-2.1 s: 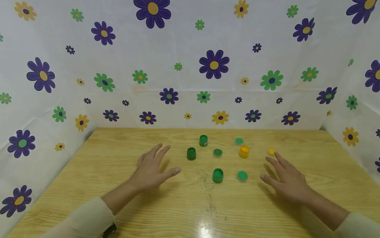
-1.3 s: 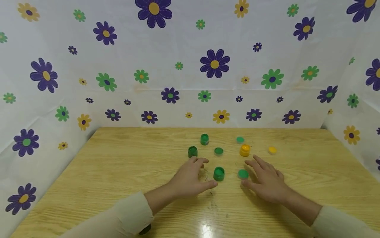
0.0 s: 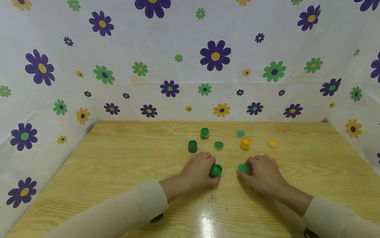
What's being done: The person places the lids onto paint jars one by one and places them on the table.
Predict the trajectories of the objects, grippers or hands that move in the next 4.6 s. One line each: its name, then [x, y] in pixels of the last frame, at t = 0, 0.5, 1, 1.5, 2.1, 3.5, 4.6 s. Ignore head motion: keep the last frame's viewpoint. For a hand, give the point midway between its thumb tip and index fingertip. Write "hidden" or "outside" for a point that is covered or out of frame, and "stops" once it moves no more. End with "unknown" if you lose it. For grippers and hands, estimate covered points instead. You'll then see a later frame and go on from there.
small green paint jar: [216, 171] [209, 181] [213, 182] stops
round green jar lid: [243, 169] [238, 171] [233, 173] [228, 176] [220, 177] [217, 176] [215, 178]
left hand: [208, 169] [202, 180] [206, 179] stops
right hand: [233, 166] [227, 173] [222, 170] [218, 173] [211, 174] [207, 174] [207, 176]

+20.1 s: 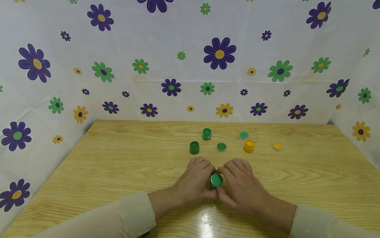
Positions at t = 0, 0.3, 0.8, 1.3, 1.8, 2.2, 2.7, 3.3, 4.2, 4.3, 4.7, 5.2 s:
small green paint jar: [214, 184] [214, 183] [214, 183] [215, 184] [215, 184] [215, 184] [214, 184] [214, 184] [214, 185] [214, 185] [214, 186] [187, 179]
round green jar lid: [216, 180] [217, 179] [217, 180] [218, 180] [218, 180] [218, 181] [217, 181] [217, 181] [217, 182] [217, 181] [216, 183] [188, 175]
left hand: [209, 179] [209, 179] [210, 182] [210, 182] [210, 180] [210, 183] [211, 181] [210, 182] [210, 184] [210, 184] [209, 185] [184, 176]
right hand: [211, 177] [211, 177] [211, 178] [211, 178] [212, 178] [212, 179] [210, 178] [212, 179] [212, 180] [212, 180] [211, 180] [223, 173]

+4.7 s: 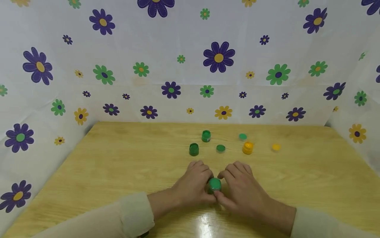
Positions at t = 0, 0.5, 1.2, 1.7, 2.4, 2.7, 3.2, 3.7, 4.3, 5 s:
small green paint jar: [213, 187] [187, 180] [166, 167] [149, 159] stops
round green jar lid: [215, 184] [188, 177] [166, 164] [150, 156] stops
small yellow paint jar: [248, 148] [248, 148] [248, 148] [248, 148] [248, 148] [248, 148] [248, 148] [248, 148] [249, 148] [249, 157]
left hand: [208, 186] [184, 177] [163, 165] [148, 158] [164, 149] [185, 153] [223, 155] [237, 151] [238, 150] [238, 158]
right hand: [210, 181] [222, 174] [246, 158] [265, 151] [268, 150] [268, 151] [268, 149] [268, 148] [266, 146] [261, 149]

